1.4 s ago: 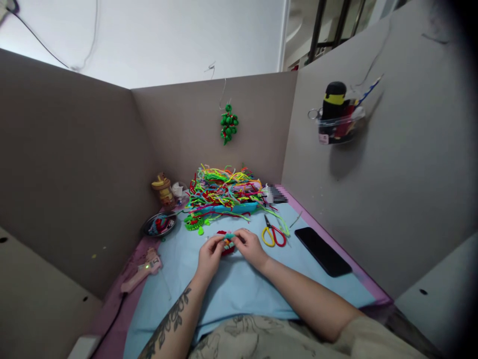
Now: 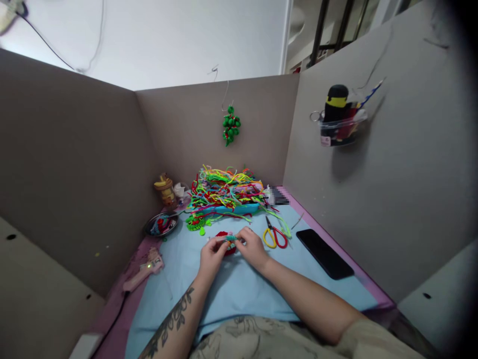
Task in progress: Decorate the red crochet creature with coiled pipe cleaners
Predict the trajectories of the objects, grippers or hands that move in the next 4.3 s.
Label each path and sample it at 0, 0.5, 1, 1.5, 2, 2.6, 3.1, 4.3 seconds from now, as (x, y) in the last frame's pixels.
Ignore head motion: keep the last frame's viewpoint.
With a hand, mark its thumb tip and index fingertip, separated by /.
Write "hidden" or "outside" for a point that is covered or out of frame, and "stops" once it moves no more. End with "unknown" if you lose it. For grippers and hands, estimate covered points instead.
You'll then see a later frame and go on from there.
left hand: (227, 243)/(228, 239) (227, 243)/(229, 243) (226, 244)/(229, 244) (224, 243)/(227, 245) (229, 245)/(231, 245) (226, 243)/(226, 239) (227, 243)/(228, 248) (225, 240)/(225, 253)
right hand: (237, 239)/(236, 242) (232, 243)/(233, 247) (231, 242)/(229, 241) (233, 242)/(231, 243) (232, 241)/(230, 241) (231, 244)/(229, 240) (230, 245)/(225, 240) (231, 244)/(225, 244)

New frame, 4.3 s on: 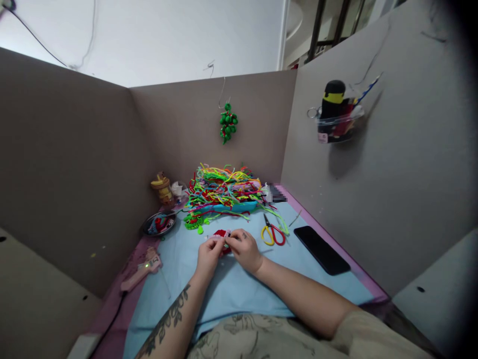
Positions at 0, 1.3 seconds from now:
left hand: (224, 238)/(224, 252) (227, 244)/(230, 243)

